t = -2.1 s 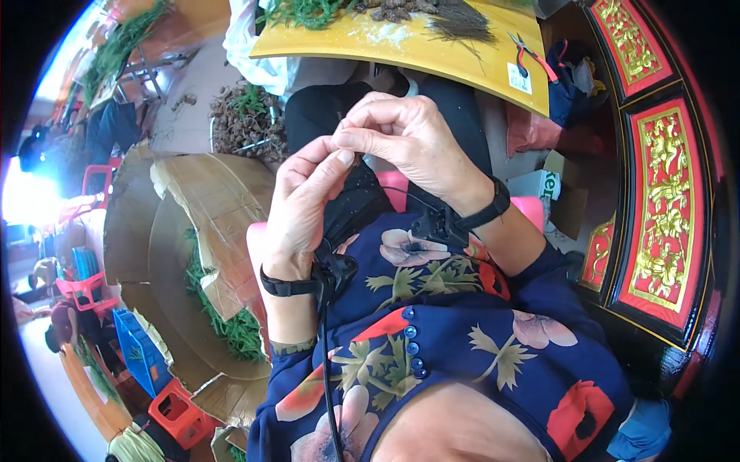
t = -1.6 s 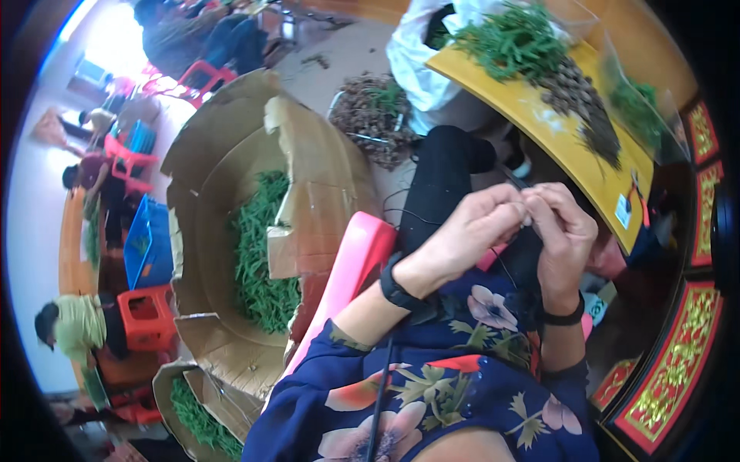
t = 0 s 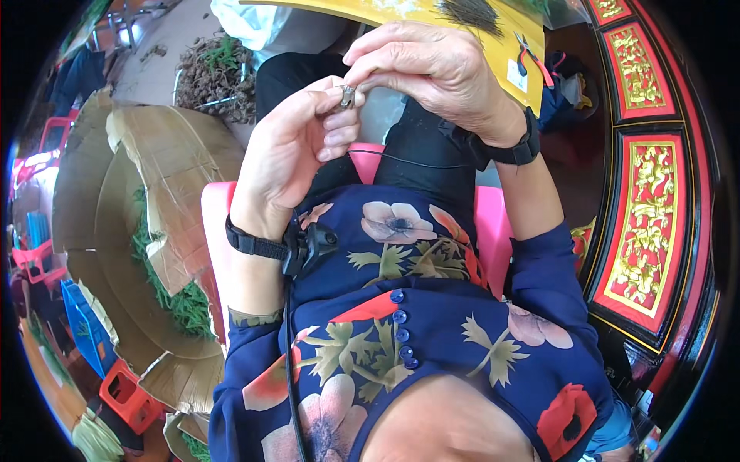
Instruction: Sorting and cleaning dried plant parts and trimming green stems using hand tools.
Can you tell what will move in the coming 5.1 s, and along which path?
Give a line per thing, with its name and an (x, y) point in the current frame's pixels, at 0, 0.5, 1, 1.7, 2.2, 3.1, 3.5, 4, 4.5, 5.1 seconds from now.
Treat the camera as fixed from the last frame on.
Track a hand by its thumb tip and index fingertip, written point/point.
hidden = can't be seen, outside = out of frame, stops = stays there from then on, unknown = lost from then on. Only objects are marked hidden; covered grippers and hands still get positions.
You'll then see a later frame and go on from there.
small pine cone on a thin wire: (347, 96) (355, 101) (349, 93) (339, 87) (351, 96) (362, 64) (361, 105) (360, 103) (365, 92) (365, 96)
green conifer sprig: hidden hidden hidden hidden hidden hidden hidden outside outside (307, 59)
left hand: (333, 90)/(355, 102) (340, 92)/(371, 108) (355, 95)/(370, 104) (347, 88)/(347, 84) (339, 88)/(364, 102) outside outside outside outside (266, 56)/(272, 57)
right hand: (371, 77)/(356, 72) (379, 86)/(367, 79) (373, 80)/(374, 72) (377, 80)/(369, 73) (373, 81)/(360, 75) (385, 64)/(382, 69) (379, 102)/(376, 106) (378, 100)/(375, 102) (387, 90)/(385, 94) (390, 81)/(384, 88)

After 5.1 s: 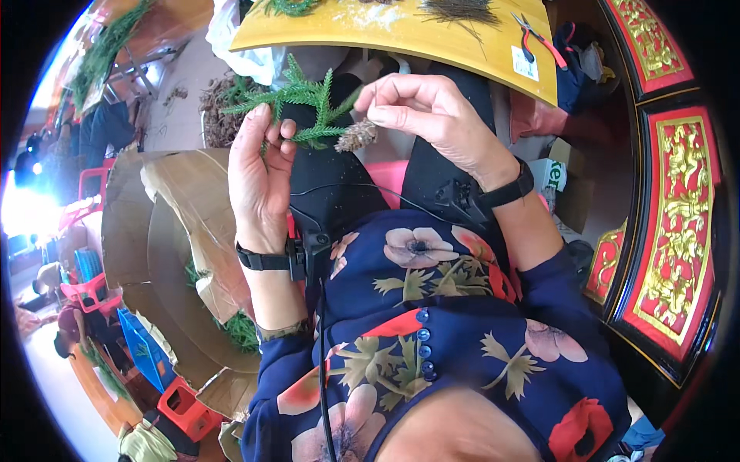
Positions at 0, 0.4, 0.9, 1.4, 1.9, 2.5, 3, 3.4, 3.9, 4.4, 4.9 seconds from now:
small pine cone on a thin wire: (356, 136) (327, 164) (362, 172) (372, 160) (412, 129) (418, 126) (383, 165) (384, 143) (396, 118) stops
green conifer sprig: (298, 106) (306, 100) (326, 121) (348, 127) (331, 123) (314, 109) (298, 102) (338, 96) (363, 87) (350, 101) (350, 101)
left hand: (259, 113)/(264, 113) (259, 130)/(274, 118) (292, 122)/(288, 100) (331, 144)/(333, 126) (294, 141)/(286, 112) (280, 144)/(281, 113) (283, 138)/(267, 110) (300, 140)/(293, 106) (155, 253)/(169, 226) (137, 278)/(151, 232) (128, 308)/(143, 247)
right hand: (376, 115)/(375, 122) (344, 141)/(350, 137) (369, 148)/(372, 136) (387, 140)/(393, 132) (425, 112)/(430, 114) (419, 99)/(415, 107) (379, 157)/(377, 151) (381, 126)/(382, 120) (390, 91)/(383, 91) (393, 86)/(383, 95) (396, 88)/(385, 97)

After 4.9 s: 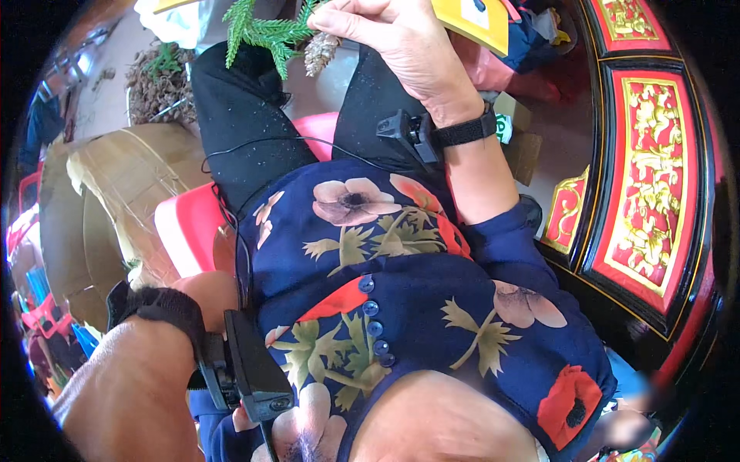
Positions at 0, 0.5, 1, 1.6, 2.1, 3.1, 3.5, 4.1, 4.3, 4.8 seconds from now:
small pine cone on a thin wire: (320, 52) (332, 49) (302, 77) (345, 41) (309, 82) (320, 67) (350, 34) (359, 36) (336, 74) (317, 89)
green conifer sprig: (268, 31) (271, 17) (254, 28) (254, 33) (250, 39) (250, 51) (257, 54) (254, 49) (251, 49) (256, 37)
left hand: (37, 323)/(34, 239) (177, 83)/(197, 55) (229, 64)/(240, 42) (236, 71)/(235, 56) (236, 75)/(231, 51) (232, 73)/(231, 55) (213, 86)/(224, 56) (206, 84)/(225, 61) (206, 82)/(224, 63) (199, 78)/(211, 59)
right hand: (324, 13)/(311, 26) (325, 14)/(314, 19) (301, 46)/(295, 44) outside/(339, 5) (307, 62)/(303, 60) (316, 41)/(304, 46) (351, 3)/(337, 12) outside/(344, 6) (333, 39)/(321, 39) (307, 63)/(305, 74)

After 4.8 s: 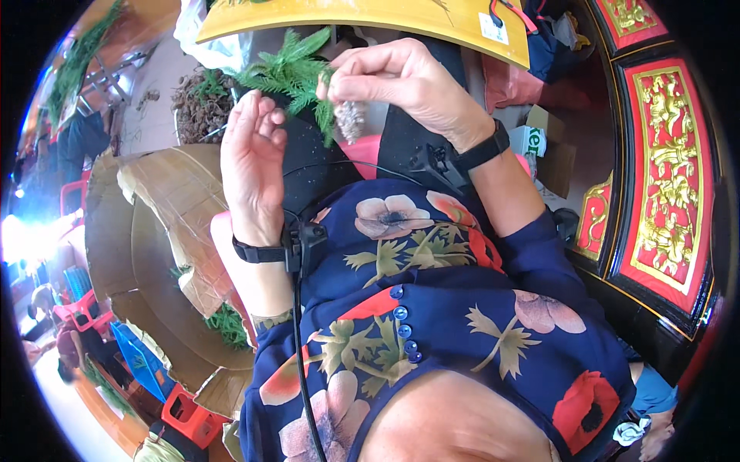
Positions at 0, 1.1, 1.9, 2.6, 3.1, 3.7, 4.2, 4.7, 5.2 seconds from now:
small pine cone on a thin wire: (350, 119) (368, 88) (351, 105) (342, 107) (336, 108) (350, 102) (356, 90) (360, 88) (343, 108)
green conifer sprig: (294, 76) (304, 77) (301, 92) (280, 97) (259, 92) (279, 84) (268, 81) (257, 81) (261, 83)
left hand: (247, 108)/(257, 92) (275, 101)/(269, 94) (254, 98)/(261, 88) (263, 111)/(242, 86) (272, 113)/(242, 88) (267, 106)/(264, 93) (253, 112)/(252, 89) (235, 127)/(246, 97) (242, 113)/(246, 95)
right hand: (340, 97)/(339, 106) (364, 58)/(342, 68) (345, 85)/(337, 90) (328, 124)/(326, 117) (332, 88)/(329, 94) (341, 72)/(333, 86) (349, 59)/(338, 75) (349, 59)/(334, 72) (327, 84)/(317, 88)

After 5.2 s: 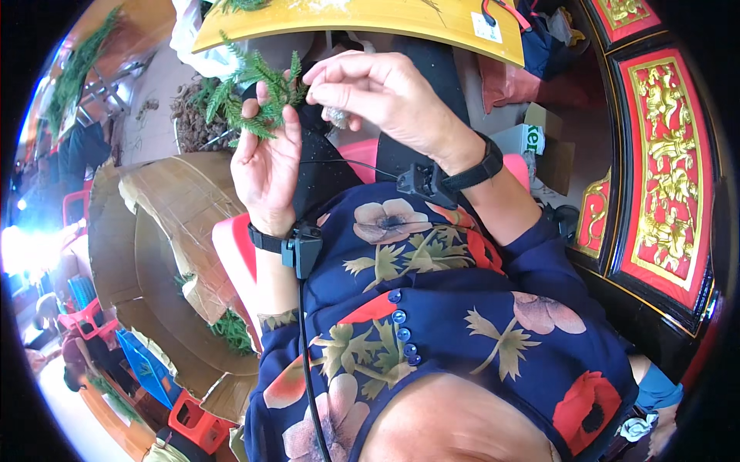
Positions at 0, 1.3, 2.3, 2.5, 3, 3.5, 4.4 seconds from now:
small pine cone on a thin wire: (338, 115) hidden hidden (331, 108) hidden hidden (321, 138)
green conifer sprig: (257, 92) (300, 116) (309, 98) (302, 93) (304, 90) (299, 92) (325, 120)
left hand: (239, 122)/(242, 105) (310, 119)/(303, 110) (294, 109)/(305, 101) (286, 110)/(296, 98) (294, 113)/(298, 102) (306, 114)/(299, 109) (304, 116)/(308, 110)
right hand: (321, 92)/(311, 96) (332, 118)/(330, 112) (330, 102)/(339, 96) (321, 108)/(324, 95) (329, 113)/(318, 103) (314, 102)/(303, 77) (323, 100)/(317, 98)

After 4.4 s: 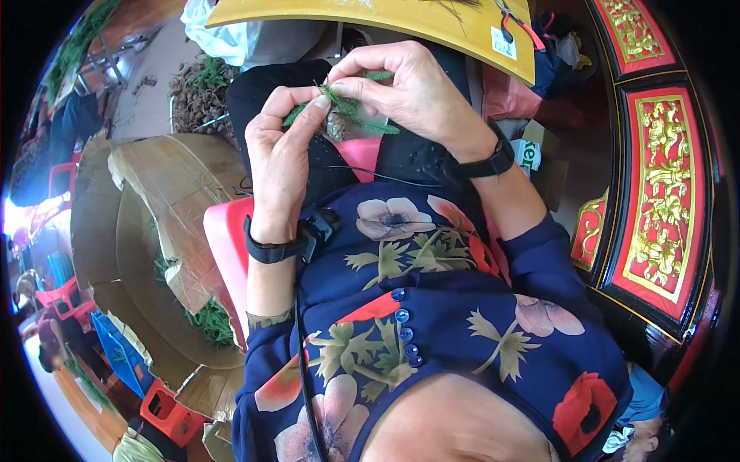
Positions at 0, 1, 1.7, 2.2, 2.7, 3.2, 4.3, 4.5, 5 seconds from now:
small pine cone on a thin wire: (336, 125) (338, 130) (314, 127) (309, 120) (305, 114) (308, 132) (302, 173) stops
green conifer sprig: (343, 107) (337, 111) (316, 97) (297, 108) (295, 96) (330, 111) (356, 172) (358, 175) (355, 179)
red and black needle-nose pliers: (516, 24) (516, 24) (509, 24) (317, 86) (344, 46) (347, 71) (329, 90) (329, 91) (335, 89)
left hand: (323, 100)/(327, 95) (326, 108)/(328, 107) (299, 94)/(299, 91) (297, 98)/(295, 99) (291, 83)/(289, 82) (297, 95)/(300, 94) (296, 140)/(317, 131) (292, 144)/(318, 141) (284, 145)/(314, 143)
right hand: (344, 87)/(338, 84) (347, 65)/(349, 59) (503, 29)/(522, 26) (328, 96)/(338, 75) (315, 76)/(316, 77) (367, 92)/(349, 64) (364, 88)/(328, 74) (358, 88)/(327, 77) (353, 87)/(328, 72)

